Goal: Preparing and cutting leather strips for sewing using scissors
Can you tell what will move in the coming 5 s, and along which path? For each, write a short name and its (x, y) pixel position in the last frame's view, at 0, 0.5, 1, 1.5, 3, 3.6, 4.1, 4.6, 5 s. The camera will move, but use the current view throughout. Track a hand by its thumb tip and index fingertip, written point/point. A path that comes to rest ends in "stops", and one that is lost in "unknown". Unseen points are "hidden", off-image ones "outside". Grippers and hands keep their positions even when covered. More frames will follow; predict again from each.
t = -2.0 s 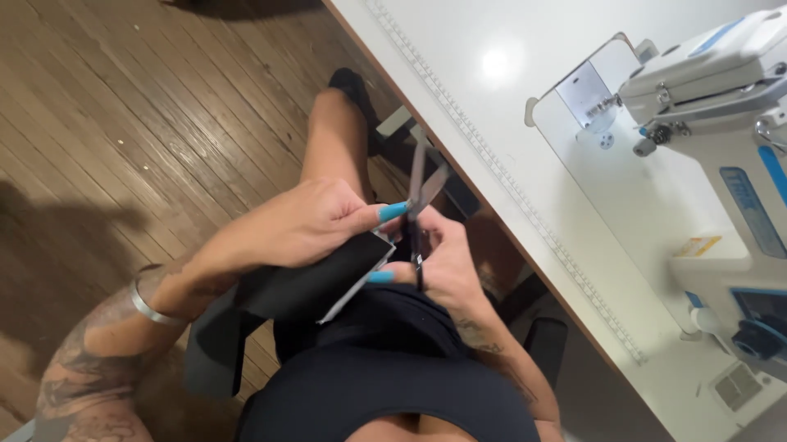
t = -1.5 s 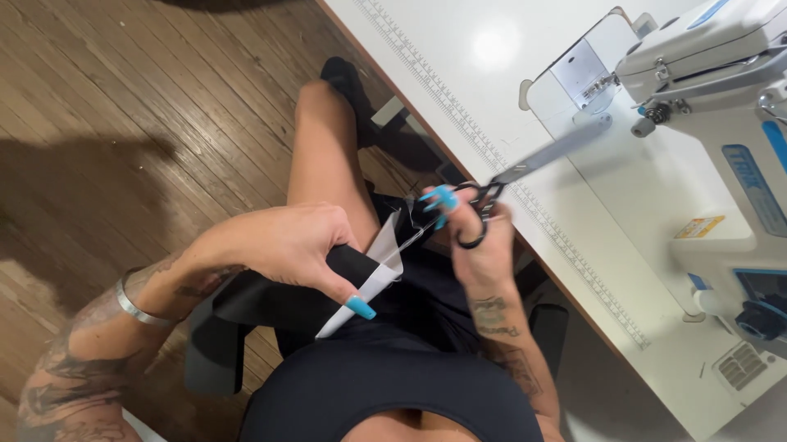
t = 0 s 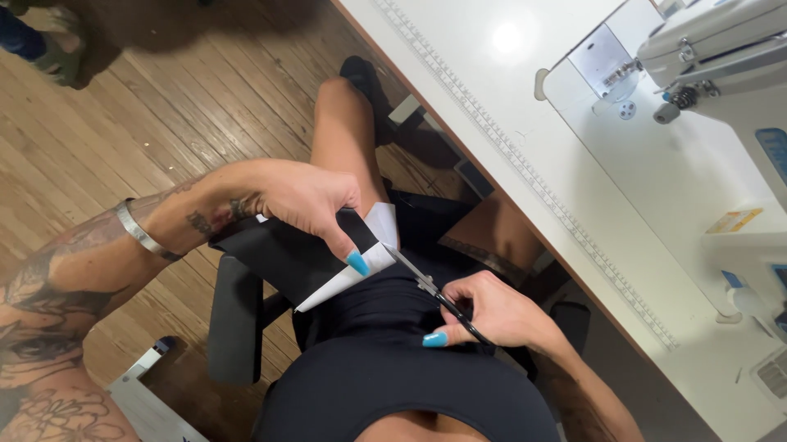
black-handled metal scissors: (429, 286) (432, 253) (451, 220) (533, 171) (463, 255) (659, 288) (678, 289) (699, 290) (699, 290)
black and white leather strip: (301, 260) (302, 258) (321, 264) (299, 267) (301, 262) (238, 141) (232, 166) (319, 154) (355, 200)
left hand: (352, 258)/(333, 249) (368, 256)/(339, 245) (378, 250)/(358, 248) (356, 265)/(331, 259) (354, 265)/(324, 257) (196, 121)/(198, 73) (188, 125)/(192, 114) (248, 141)/(281, 146) (315, 173)/(328, 201)
right hand: (429, 342)/(457, 329) (415, 305)/(438, 309) (390, 270)/(417, 243) (452, 199)/(477, 194) (444, 312)/(468, 303) (611, 320)/(644, 327) unknown

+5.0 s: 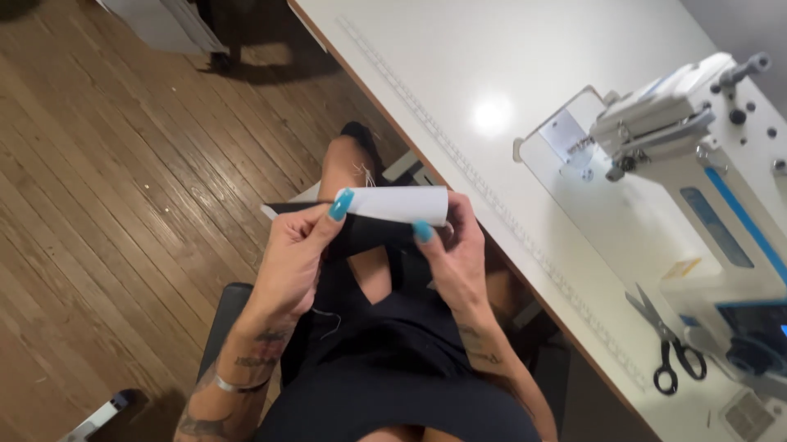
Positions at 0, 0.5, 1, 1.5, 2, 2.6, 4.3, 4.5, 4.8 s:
black and white leather strip: (375, 227) (417, 190) (346, 156) (266, 162) (293, 107) (419, 46) hidden hidden outside
left hand: (345, 202)/(354, 226) (360, 276)/(332, 266) (241, 328)/(238, 320) outside/(135, 437) (76, 307)/(71, 272) (372, 78)/(380, 49) unknown
right hand: (413, 226)/(421, 198) (542, 140)/(499, 122) (494, 6)/outside outside outside (503, 22)/(498, 6) (285, 193)/(292, 186) (281, 199)/(285, 193) (288, 216)/(296, 207)

